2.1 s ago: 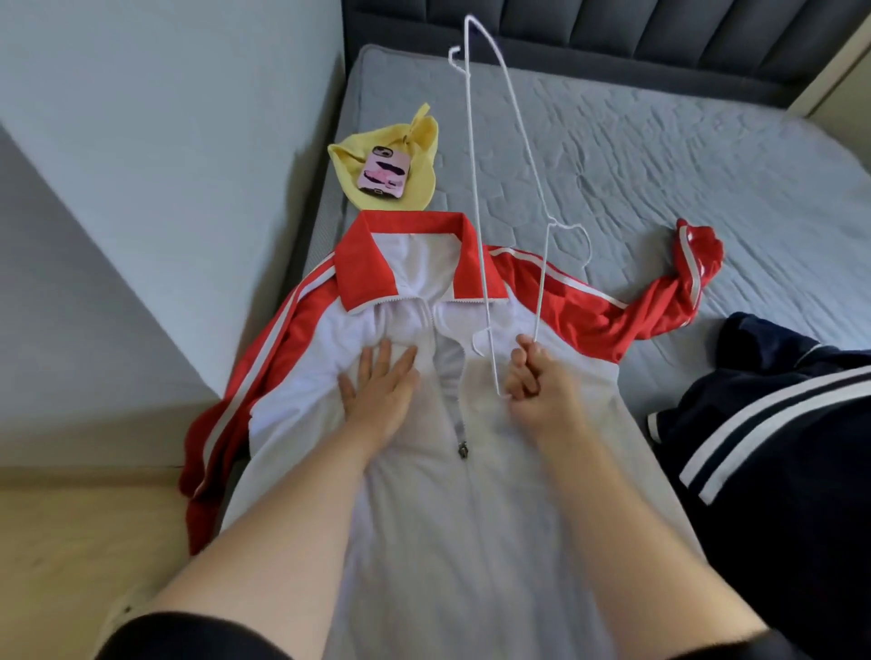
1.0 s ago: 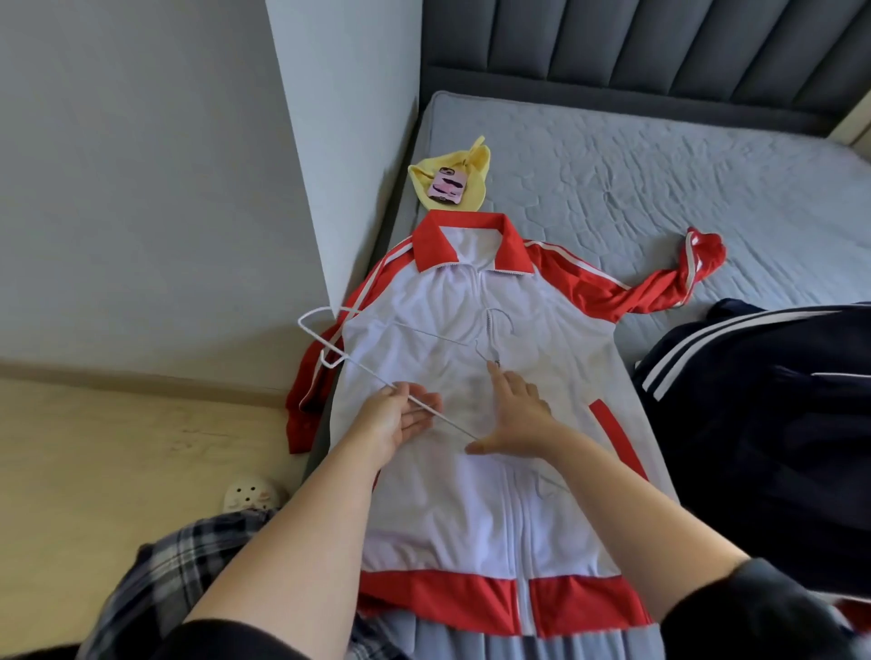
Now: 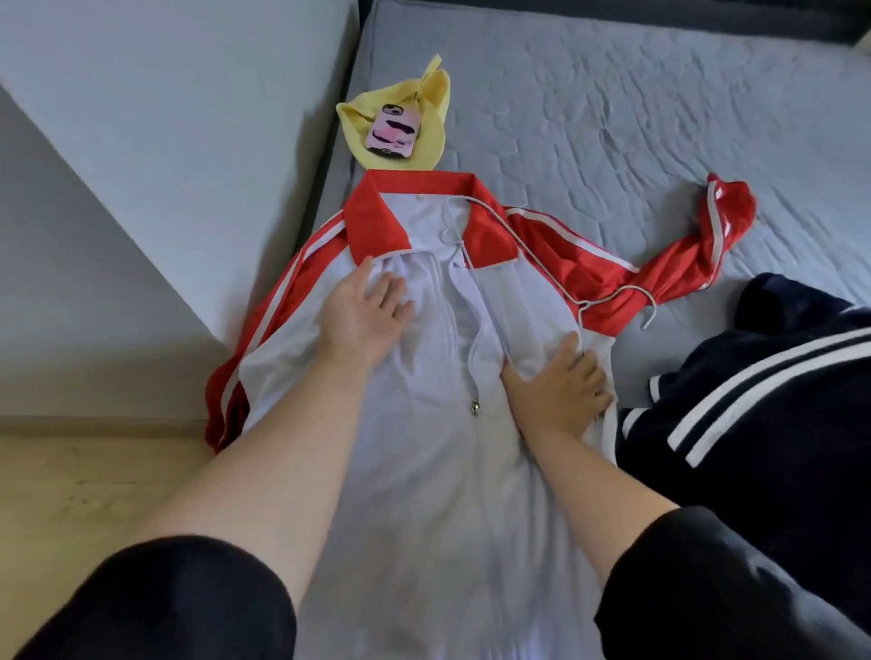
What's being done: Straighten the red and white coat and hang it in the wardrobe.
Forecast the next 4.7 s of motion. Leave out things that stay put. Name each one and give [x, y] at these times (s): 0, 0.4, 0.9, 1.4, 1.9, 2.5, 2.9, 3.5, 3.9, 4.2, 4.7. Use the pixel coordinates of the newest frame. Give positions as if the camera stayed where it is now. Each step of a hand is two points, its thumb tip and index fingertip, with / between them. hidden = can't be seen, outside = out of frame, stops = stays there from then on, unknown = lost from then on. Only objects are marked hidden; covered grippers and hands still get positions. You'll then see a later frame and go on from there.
red and white zip jacket: [456, 435] [445, 434] [462, 441] [454, 432] [444, 416] [448, 473] [462, 472] [470, 459] [474, 444] [470, 473] [380, 455]
white wire hanger: [558, 313] [565, 311] [583, 242] [536, 284] [480, 174] [212, 387] [126, 406] [173, 419] [163, 433] [193, 418] outside
left hand: [370, 268]/[378, 261] [357, 251]/[368, 244] [255, 287]/[296, 272] [111, 203]/[195, 178] [308, 411]/[361, 409] [164, 420]/[171, 430] [102, 454]/[120, 451] [134, 468]/[151, 437] [122, 488]/[144, 451] [167, 485]/[188, 453] outside
right hand: [505, 357]/[575, 342] [511, 355]/[576, 342] [532, 345]/[621, 270] [583, 390]/[570, 278] [454, 361]/[500, 215] [414, 457]/[323, 386] [433, 391]/[466, 361] [491, 287]/[497, 303] [533, 248]/[535, 248] [226, 501]/[241, 542] outside

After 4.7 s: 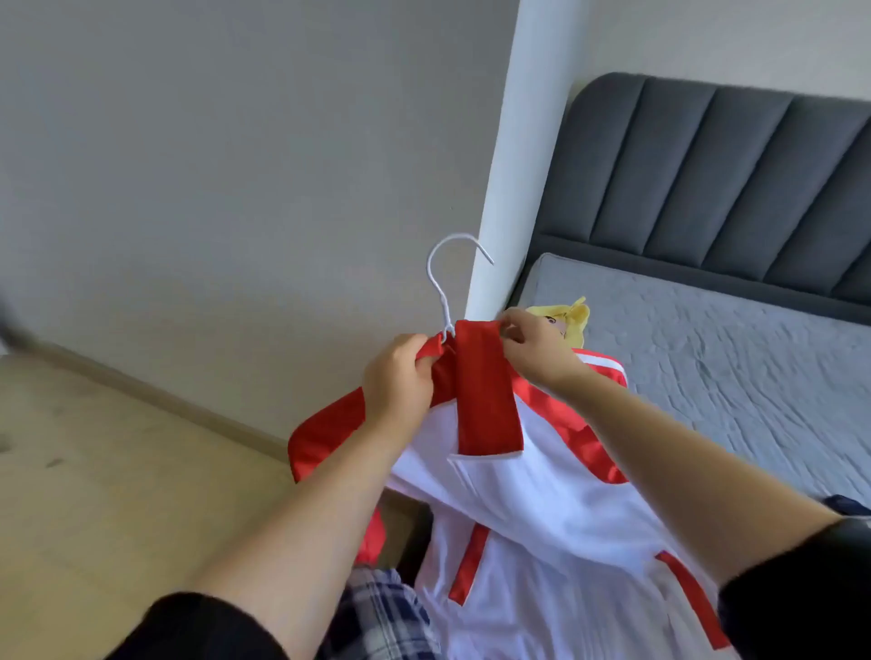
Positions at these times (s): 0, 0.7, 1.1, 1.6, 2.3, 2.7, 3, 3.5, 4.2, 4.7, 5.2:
red and white zip jacket: [510, 517] [123, 82] outside [20, 256] [129, 259] [82, 224] [126, 297] [150, 294] [152, 350] [250, 322] [408, 256]
white wire hanger: [449, 333] outside outside outside outside outside outside outside [206, 56] [273, 5] outside
left hand: [426, 347]/[428, 352] outside outside outside outside outside outside outside [46, 20]/[11, 46] outside outside
right hand: [508, 341]/[494, 341] outside outside outside outside outside [250, 19]/[258, 49] [205, 49]/[236, 43] [251, 106]/[266, 109] [348, 22]/[362, 44] outside

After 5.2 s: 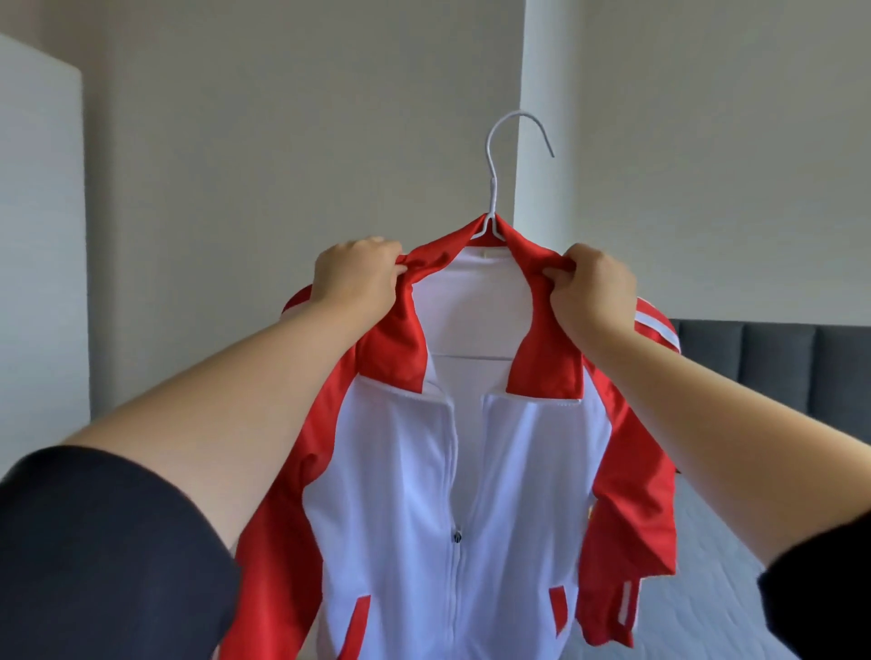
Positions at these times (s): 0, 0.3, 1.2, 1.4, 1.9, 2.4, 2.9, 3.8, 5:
red and white zip jacket: [460, 490] [547, 549] outside outside outside outside outside outside outside
white wire hanger: [490, 226] [552, 270] [606, 609] [593, 641] stops
left hand: [398, 260]/[388, 258] [467, 307]/[455, 310] [557, 628]/[556, 597] outside outside outside outside outside outside
right hand: [558, 266]/[565, 274] [643, 312]/[649, 322] [666, 653]/[659, 620] outside outside outside outside outside outside

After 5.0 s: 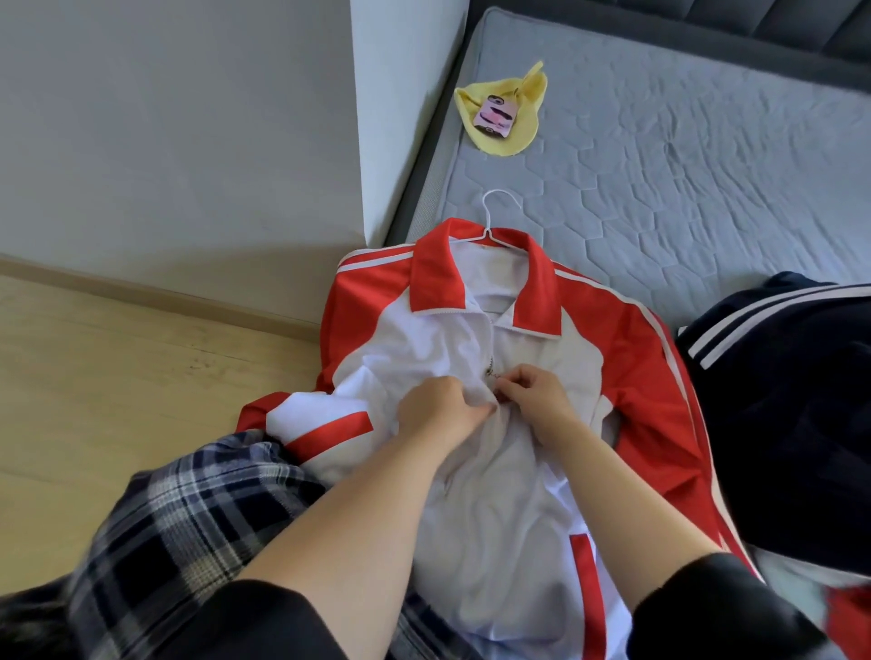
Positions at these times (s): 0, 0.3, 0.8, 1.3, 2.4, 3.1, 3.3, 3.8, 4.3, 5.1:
red and white zip jacket: [490, 442] [494, 433] [484, 407] [486, 394] [466, 341] hidden hidden hidden hidden hidden
white wire hanger: [487, 237] [487, 237] [487, 237] [487, 237] [504, 71] hidden hidden hidden hidden hidden
left hand: [492, 398]/[461, 401] [485, 408]/[458, 397] [487, 356]/[459, 340] [488, 363]/[443, 295] [370, 122]/[352, 134] unknown
right hand: [496, 386]/[501, 393] [501, 387]/[506, 391] [503, 285]/[505, 287] [519, 248]/[515, 249] [597, 81]/[580, 144] unknown

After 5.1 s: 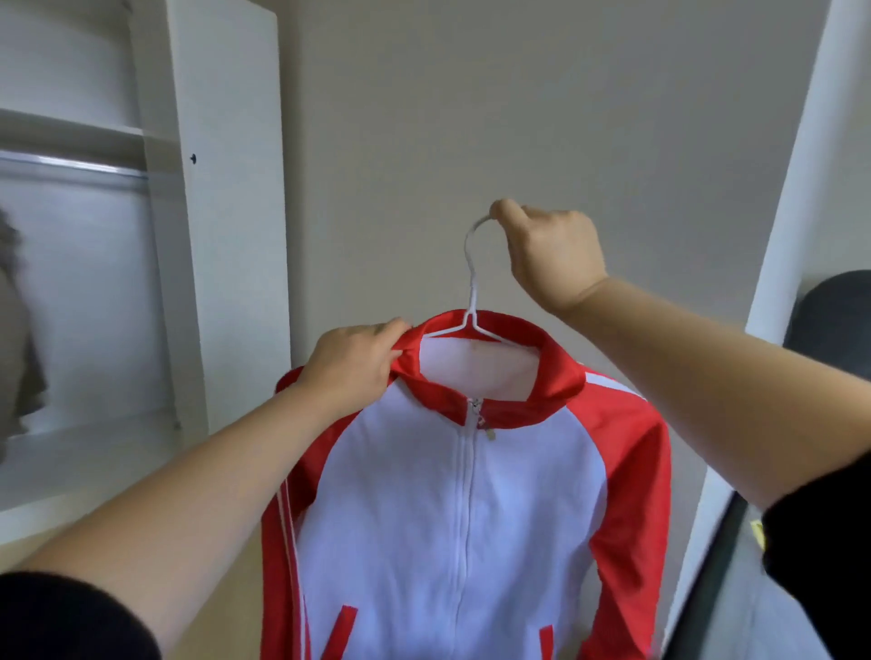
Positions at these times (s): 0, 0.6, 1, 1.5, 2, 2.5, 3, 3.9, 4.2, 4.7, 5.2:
red and white zip jacket: [463, 510] [384, 449] [309, 370] [140, 253] [46, 264] [43, 264] [25, 249] [5, 262] [19, 238] stops
white wire hanger: [471, 323] [371, 337] [307, 269] [162, 112] [74, 140] [34, 156] [6, 148] outside [1, 146] [1, 146] hidden
left hand: [394, 348]/[395, 336] [367, 336]/[352, 349] [313, 285]/[309, 303] [134, 162]/[132, 182] [36, 166]/[38, 171] [21, 184]/[26, 189] [7, 179]/[8, 177] [29, 197]/[15, 185] [62, 187]/[52, 165] [86, 168]/[76, 139] [188, 191]/[190, 164]
right hand: [537, 239]/[511, 220] [384, 266]/[379, 268] [326, 224]/[320, 226] [189, 83]/[189, 91] [88, 110]/[94, 121] [74, 155]/[84, 158] [52, 187]/[50, 192] [71, 204]/[73, 207] [99, 193]/[108, 182] [122, 175]/[119, 154] [233, 187]/[243, 166]

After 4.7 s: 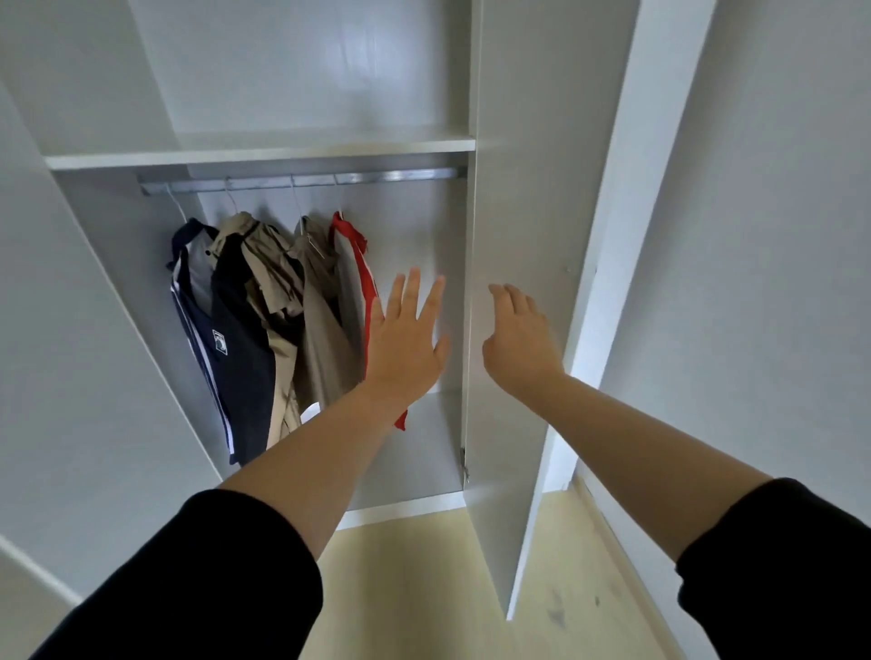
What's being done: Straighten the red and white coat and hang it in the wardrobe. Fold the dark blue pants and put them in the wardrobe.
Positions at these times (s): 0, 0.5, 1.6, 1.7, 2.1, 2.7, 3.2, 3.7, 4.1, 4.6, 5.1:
left hand: [448, 327]/[436, 271] [735, 631]/[738, 521] unknown
right hand: [497, 336]/[492, 284] outside unknown

